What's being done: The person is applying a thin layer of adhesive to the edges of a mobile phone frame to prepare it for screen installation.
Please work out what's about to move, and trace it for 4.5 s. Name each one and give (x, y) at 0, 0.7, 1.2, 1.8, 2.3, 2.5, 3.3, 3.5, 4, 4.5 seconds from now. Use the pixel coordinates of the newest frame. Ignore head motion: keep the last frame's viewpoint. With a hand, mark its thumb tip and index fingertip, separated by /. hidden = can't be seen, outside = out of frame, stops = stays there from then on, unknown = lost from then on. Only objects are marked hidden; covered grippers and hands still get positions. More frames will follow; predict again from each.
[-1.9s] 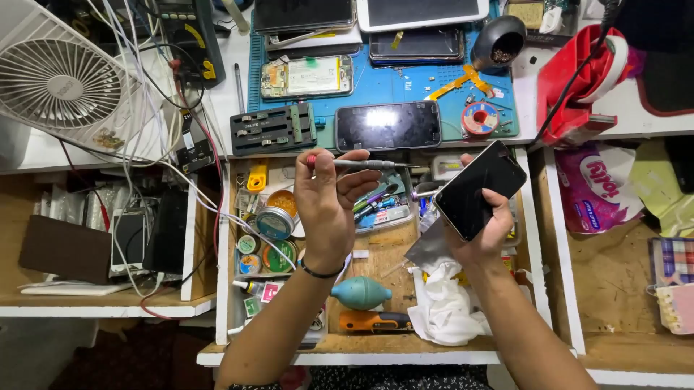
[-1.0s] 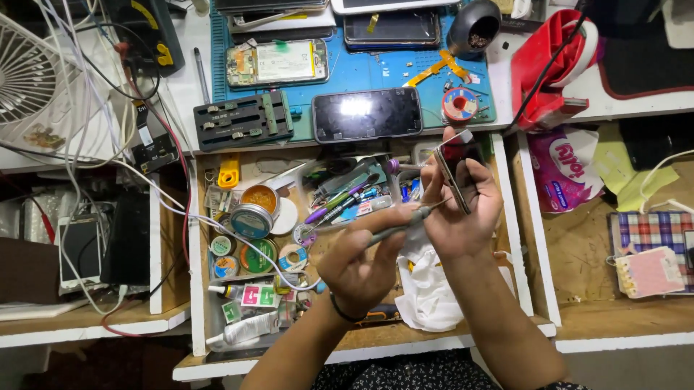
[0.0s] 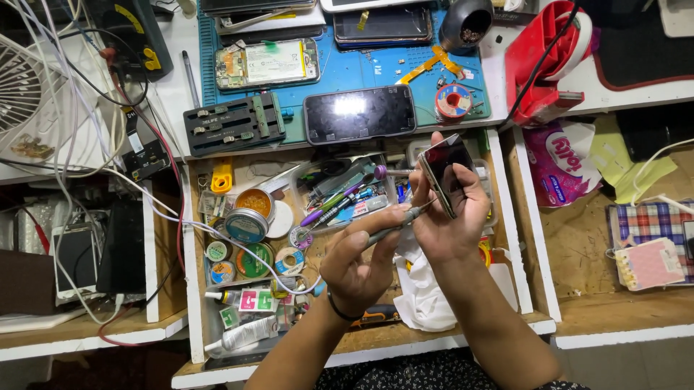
black-screen phone with gold frame: (446, 173) (444, 173) (444, 173) (443, 174) (461, 171) (465, 171) (465, 178) (469, 181) (474, 182) (484, 179)
gray screwdriver with red cap: (390, 227) (387, 226) (387, 228) (385, 228) (375, 222) (376, 230) (362, 222) (365, 222) (358, 216) (364, 211)
left hand: (397, 238)/(367, 233) (394, 236)/(366, 231) (394, 237)/(365, 232) (394, 237)/(364, 230) (392, 226)/(344, 222) (394, 234)/(343, 234) (379, 225)/(321, 213) (384, 224)/(336, 214) (378, 217)/(313, 195) (383, 223)/(331, 201)
right hand: (456, 167)/(439, 138) (453, 167)/(437, 141) (451, 169)/(437, 144) (450, 168)/(435, 143) (460, 167)/(454, 138) (465, 167)/(458, 134) (462, 174)/(461, 138) (466, 173)/(466, 144) (469, 177)/(475, 143) (487, 173)/(479, 149)

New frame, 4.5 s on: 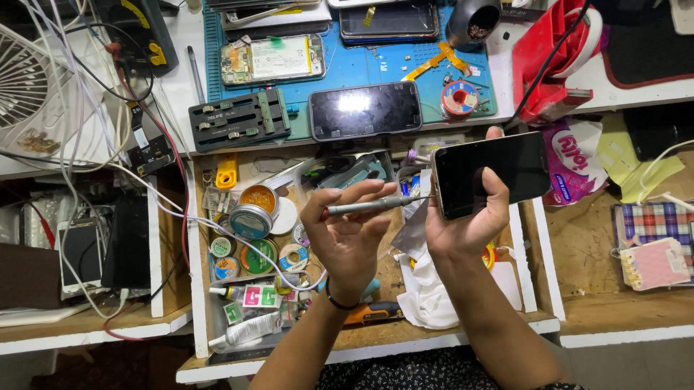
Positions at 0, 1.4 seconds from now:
gray screwdriver with red cap: (372, 205) (387, 217)
left hand: (391, 217)/(338, 194) (389, 220)/(404, 199)

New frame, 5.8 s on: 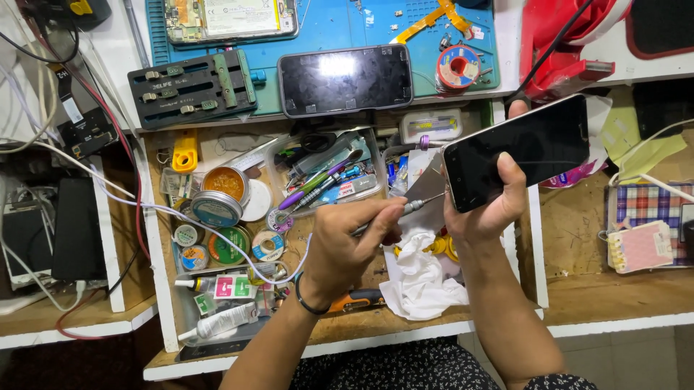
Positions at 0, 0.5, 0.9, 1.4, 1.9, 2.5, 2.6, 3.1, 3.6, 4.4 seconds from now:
black-screen phone with gold frame: (516, 153) (511, 153) (516, 149) (426, 155) (430, 169) (432, 174) (432, 170) (466, 159) (469, 155) (479, 159)
gray screwdriver with red cap: (390, 214) (392, 214) (325, 183) hidden hidden hidden hidden (393, 171) (399, 163) (424, 155)
silver screwdriver with dark cap: hidden hidden hidden hidden hidden hidden hidden (298, 96) (303, 138) (414, 233)
left hand: (400, 209)/(411, 201) (408, 216)/(414, 214) (348, 195)/(350, 163) (377, 176)/(392, 153) outside outside outside (260, 99)/(275, 95) (277, 152)/(282, 141) (410, 236)/(378, 238)
right hand: (511, 148)/(500, 125) (507, 150)/(498, 128) (499, 159)/(498, 98) (426, 165)/(400, 118) (428, 172)/(403, 137) (428, 177)/(406, 141) (427, 175)/(407, 138) (463, 162)/(453, 118) (468, 156)/(455, 118) (482, 157)/(474, 122)

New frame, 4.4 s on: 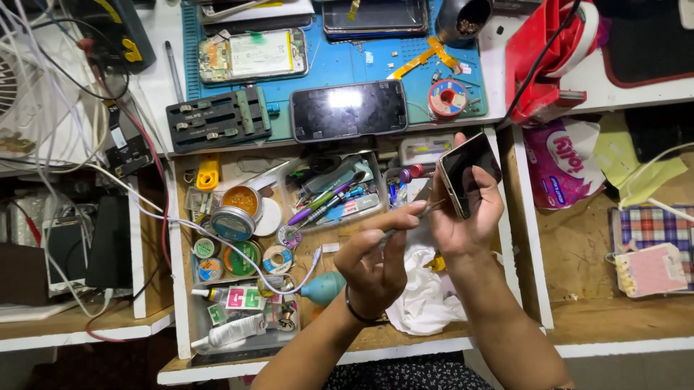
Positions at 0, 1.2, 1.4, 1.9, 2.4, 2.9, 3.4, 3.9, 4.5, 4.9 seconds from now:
black phone in dark case: (348, 110) (348, 110) (348, 110) (348, 110) (364, 107) (364, 108) (328, 61) (337, 43) (348, 108) (348, 108)
silver screwdriver with dark cap: (399, 226) (403, 227) (401, 225) (384, 235) (348, 97) (345, 126) (302, 94) (307, 76) (307, 112) (349, 203)
left hand: (397, 230)/(368, 229) (402, 237)/(384, 248) (398, 236)/(380, 244) (387, 239)/(365, 226) (339, 145)/(333, 96) (344, 140)/(330, 117) (321, 97)/(290, 90) (327, 80)/(292, 72) (342, 132)/(314, 122) (359, 199)/(298, 168)
right hand: (471, 171)/(464, 141) (463, 174)/(453, 150) (459, 176)/(451, 152) (466, 172)/(458, 141) (479, 166)/(475, 131) (479, 165)/(472, 136) (473, 165)/(464, 140) (473, 166)/(466, 139) (476, 168)/(474, 131) (468, 174)/(465, 143)

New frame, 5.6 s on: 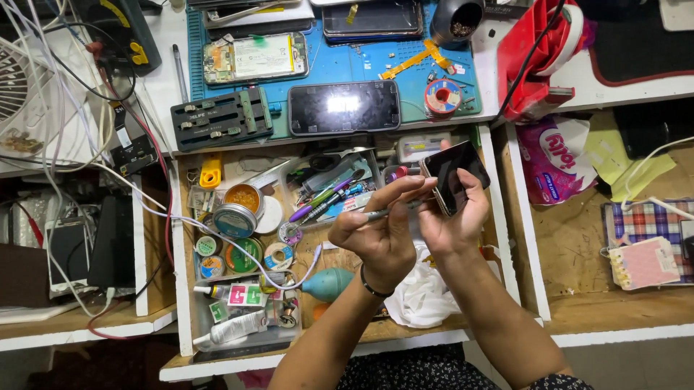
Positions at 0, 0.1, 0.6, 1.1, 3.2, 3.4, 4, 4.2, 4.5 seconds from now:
black-screen phone with gold frame: (455, 175) (454, 177) (452, 179) (445, 170) (438, 170) (443, 170) (454, 169) stops
gray screwdriver with red cap: (406, 170) (405, 171) (404, 173) (383, 190) hidden hidden (405, 217) stops
silver screwdriver with dark cap: (385, 211) (384, 212) (381, 212) (324, 180) hidden hidden hidden hidden hidden
silver screwdriver with dark cap: hidden hidden hidden hidden hidden hidden (313, 73) (311, 83) (344, 61)
left hand: (398, 204)/(364, 216) (397, 203)/(363, 215) (393, 204)/(358, 213) (341, 180)/(323, 146) unknown
right hand: (461, 162)/(447, 162) (460, 163)/(446, 165) (457, 167)/(440, 157) (443, 175)/(428, 133) (438, 169)/(411, 146) (444, 166)/(417, 143) (448, 176)/(435, 137) stops

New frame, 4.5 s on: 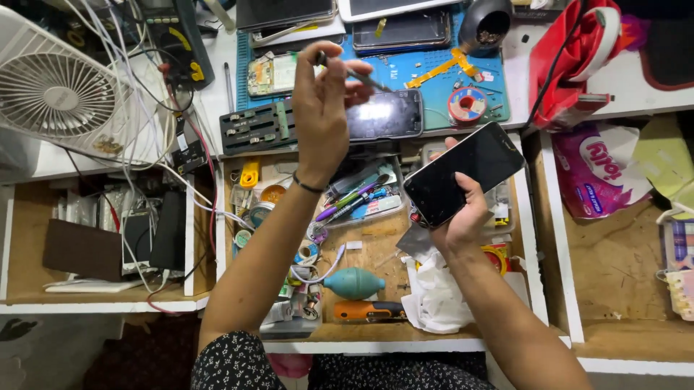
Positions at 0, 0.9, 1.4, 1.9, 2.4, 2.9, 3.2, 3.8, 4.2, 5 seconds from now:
black-screen phone with gold frame: (464, 174) (439, 174) (441, 188) (438, 188) (442, 180) (445, 176) (468, 171) (457, 179) (454, 179) (461, 178)
gray screwdriver with red cap: (415, 218) (414, 224) (415, 231) (417, 238) (415, 233) (414, 227) (437, 213) stops
silver screwdriver with dark cap: (354, 74) hidden hidden hidden hidden hidden (448, 217) (452, 221) stops
gray screwdriver with yellow cap: hidden hidden hidden hidden outside (351, 84) (309, 165) (378, 223) (378, 223) (378, 214)
left hand: (340, 69)/(343, 59) (420, 144)/(423, 146) unknown
right hand: (457, 181)/(449, 143) (437, 179)/(424, 161) (440, 189)/(418, 163) (438, 187)/(414, 167) (442, 181)/(421, 154) (444, 177)/(428, 145) (467, 168)/(458, 137) (457, 171)/(446, 145) (455, 173)/(445, 147) (462, 169)/(450, 150)

